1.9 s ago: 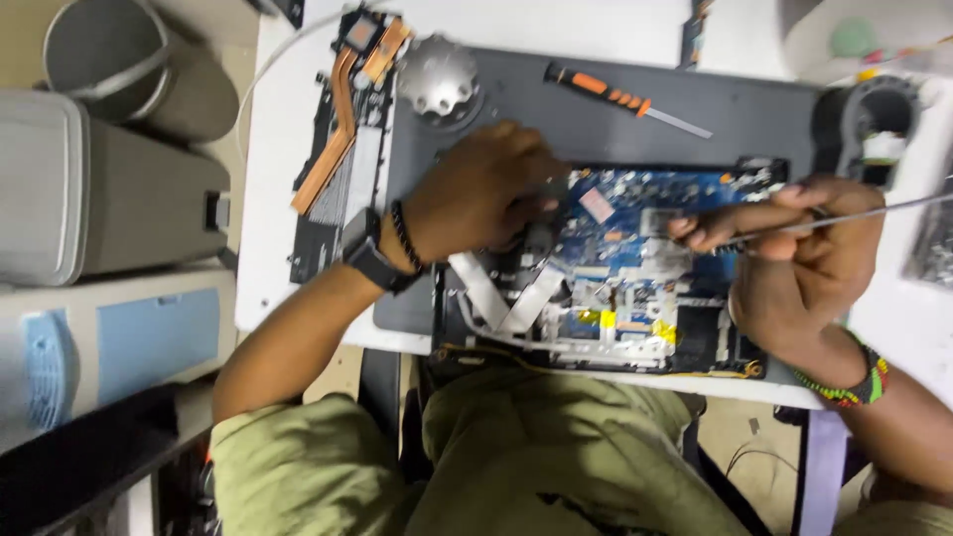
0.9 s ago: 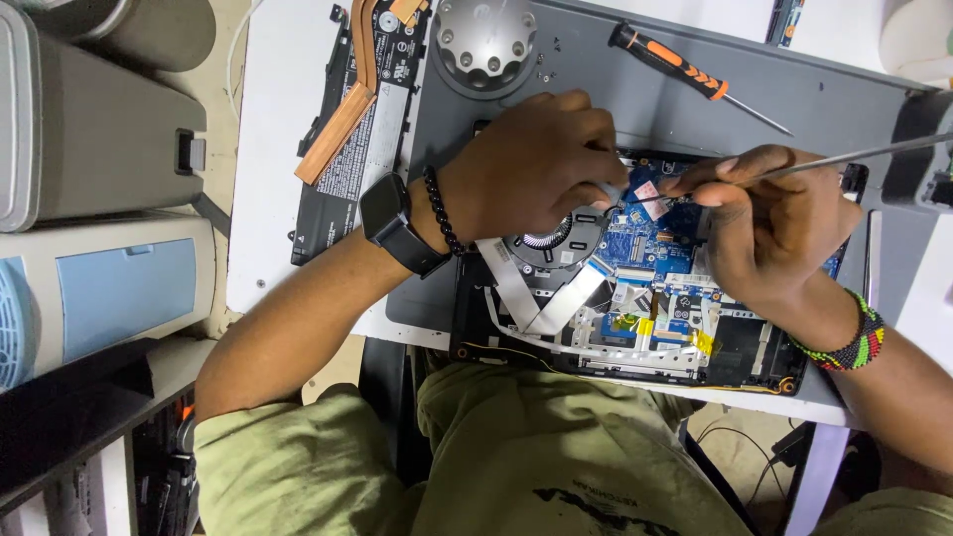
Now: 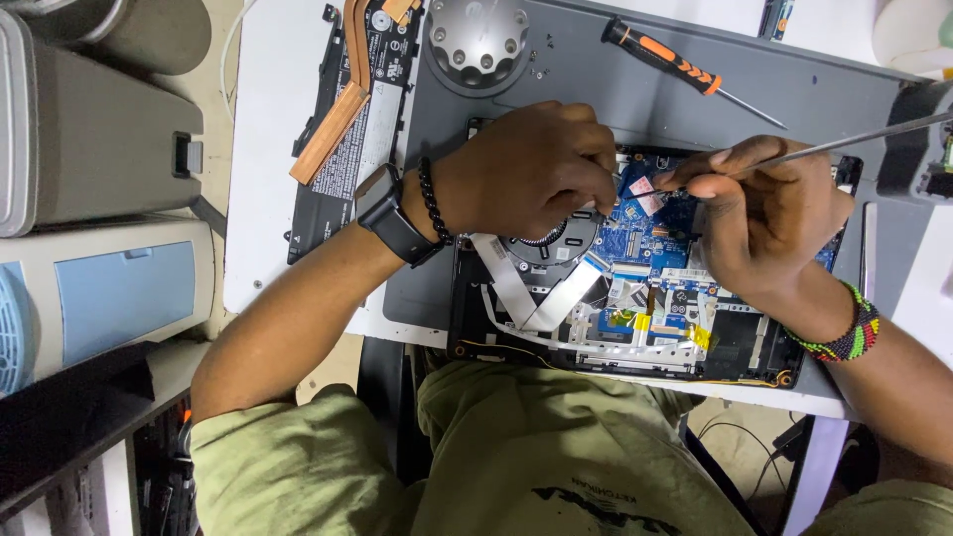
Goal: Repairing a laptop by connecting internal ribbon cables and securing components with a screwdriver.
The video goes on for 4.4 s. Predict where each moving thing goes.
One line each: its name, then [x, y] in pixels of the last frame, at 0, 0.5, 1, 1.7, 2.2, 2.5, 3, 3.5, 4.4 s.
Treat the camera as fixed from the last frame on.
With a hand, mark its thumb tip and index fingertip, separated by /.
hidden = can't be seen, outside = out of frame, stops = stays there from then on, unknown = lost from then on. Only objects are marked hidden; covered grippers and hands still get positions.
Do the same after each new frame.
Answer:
long red-handled screwdriver: [819, 149] [818, 153] [808, 155] [817, 145] [806, 147] [843, 184] [776, 104] [804, 186] [827, 230]
left hand: [589, 193]/[604, 213] [606, 221]/[594, 218] [603, 223]/[594, 219] [589, 219]/[609, 219] [612, 200]/[619, 187] [641, 232]/[648, 196] [644, 216]/[648, 198] [646, 224]/[654, 210] [631, 202]/[677, 204]
right hand: [710, 174]/[732, 174] [700, 179]/[715, 178] [684, 187]/[702, 178] [642, 212]/[649, 194] [638, 200]/[658, 193] [633, 190]/[678, 197] [732, 253]/[796, 110] [861, 224]/[910, 94] [811, 254]/[950, 137]

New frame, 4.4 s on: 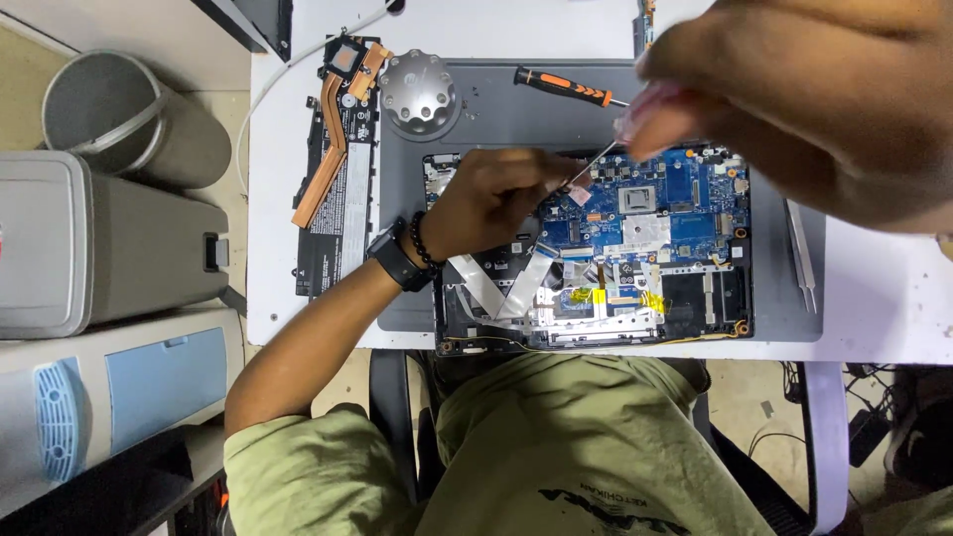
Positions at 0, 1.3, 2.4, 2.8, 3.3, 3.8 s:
long red-handled screwdriver: [622, 137] [645, 157] [638, 141] [636, 113] [633, 128] hidden
left hand: [551, 181]/[577, 171] [569, 196]/[588, 179] [562, 193]/[594, 183] [575, 215]/[578, 186] [567, 195]/[597, 173] [570, 206]/[581, 189]
right hand: [616, 153]/[665, 65] [584, 192]/[607, 48] [602, 196]/[636, 84] [536, 176]/[703, 116] [627, 80]/[648, 55] [549, 144]/[688, 108]

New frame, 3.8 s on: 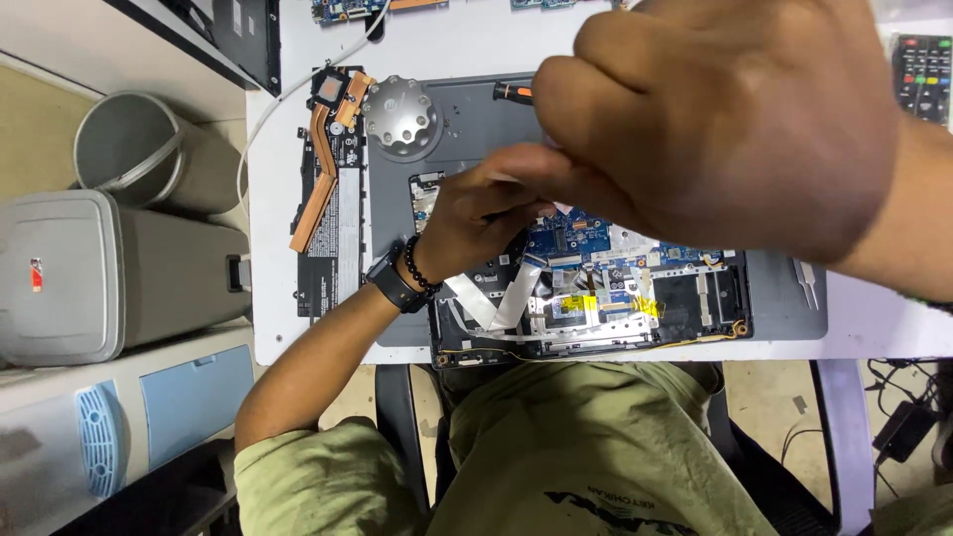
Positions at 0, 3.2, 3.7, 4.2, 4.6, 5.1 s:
left hand: [545, 208]/[553, 190] [517, 201]/[544, 189] [528, 201]/[527, 197] [525, 199]/[508, 202] [525, 191]/[510, 198] [524, 191]/[511, 199]
right hand: [490, 155]/[624, 109] [897, 315]/[902, 302] [685, 255]/[693, 235] [542, 205]/[545, 200] stops

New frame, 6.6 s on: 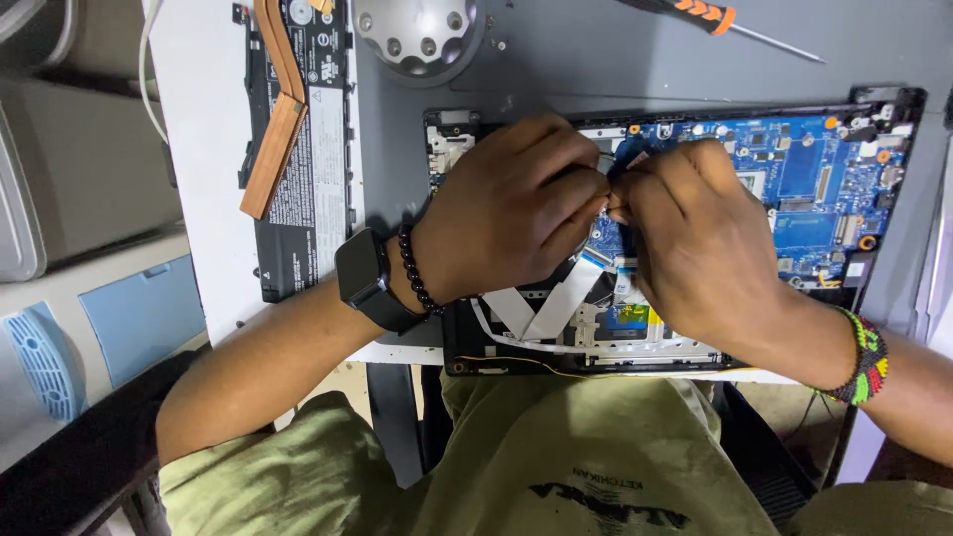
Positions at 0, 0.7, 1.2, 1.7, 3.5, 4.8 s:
left hand: [604, 194]/[587, 193] [591, 213]/[601, 204] [607, 221]/[619, 197] [641, 254]/[646, 205] [503, 65]/[499, 21] outside
right hand: [647, 208]/[628, 199] [682, 188]/[653, 183] [697, 185]/[670, 172] [795, 347]/[755, 299] outside outside

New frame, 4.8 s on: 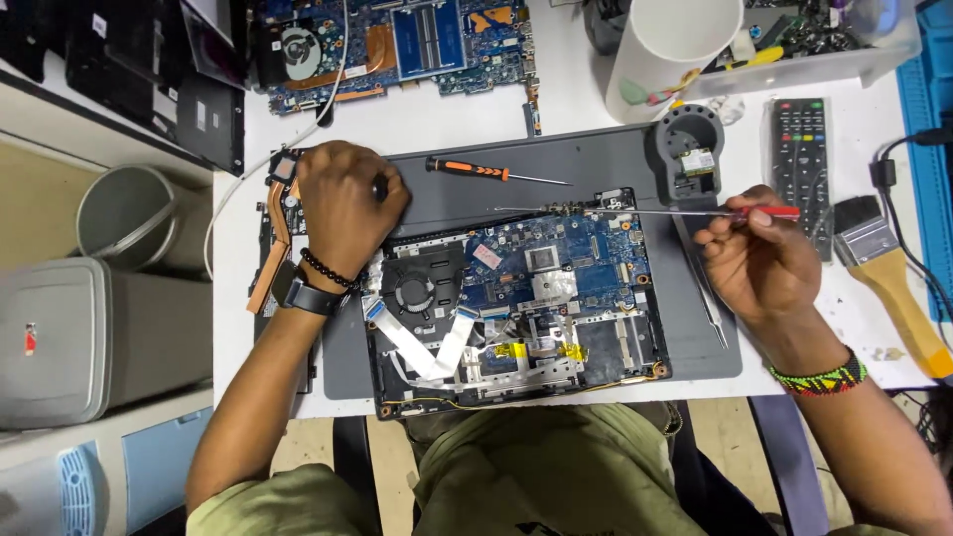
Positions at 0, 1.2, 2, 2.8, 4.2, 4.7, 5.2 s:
long red-handled screwdriver: [670, 211] [605, 199] [608, 216] [608, 222] [619, 222] [484, 208] [505, 236]
left hand: [395, 175]/[388, 174] [415, 247]/[409, 238] [423, 259]/[413, 250] [422, 266]/[413, 251] [386, 353]/[372, 329] [462, 380]/[409, 318] [433, 381]/[419, 368]
right hand: [753, 219]/[744, 205] [686, 192]/[673, 183] [694, 202]/[679, 196] [676, 218]/[686, 213] [716, 193]/[705, 159] [543, 170]/[532, 176] [571, 225]/[556, 212]

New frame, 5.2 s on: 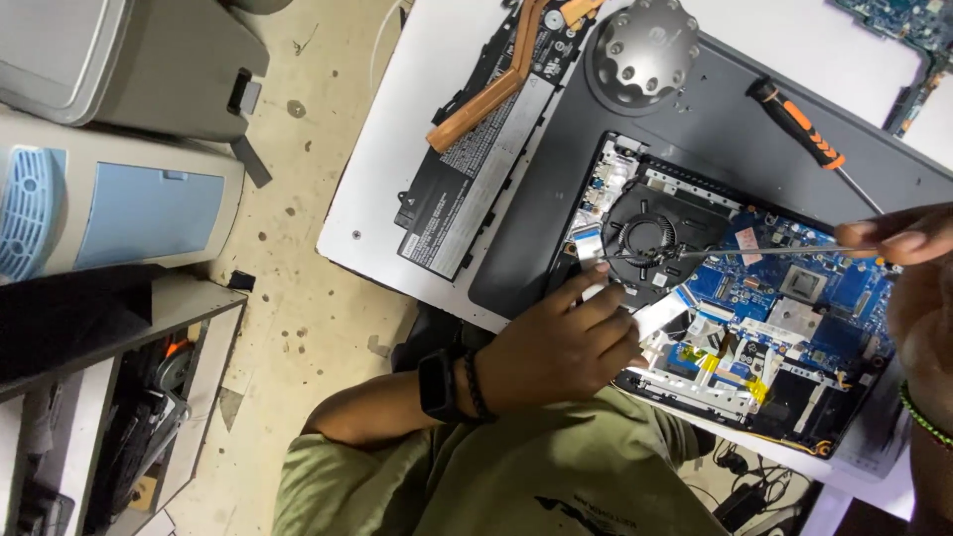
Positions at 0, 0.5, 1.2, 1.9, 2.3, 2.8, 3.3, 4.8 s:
long red-handled screwdriver: [834, 247] [857, 245] [881, 238] [881, 246] [878, 251] [896, 254] [923, 257] outside
left hand: [652, 364]/[626, 334] [648, 365]/[643, 334] [670, 380]/[652, 353] [595, 296]/[607, 294] [618, 318]/[651, 310] [637, 360]/[653, 312] [629, 347]/[639, 312] [660, 298]/[647, 309]
right hand: outside/[897, 250] outside/[940, 247] outside outside outside outside outside outside

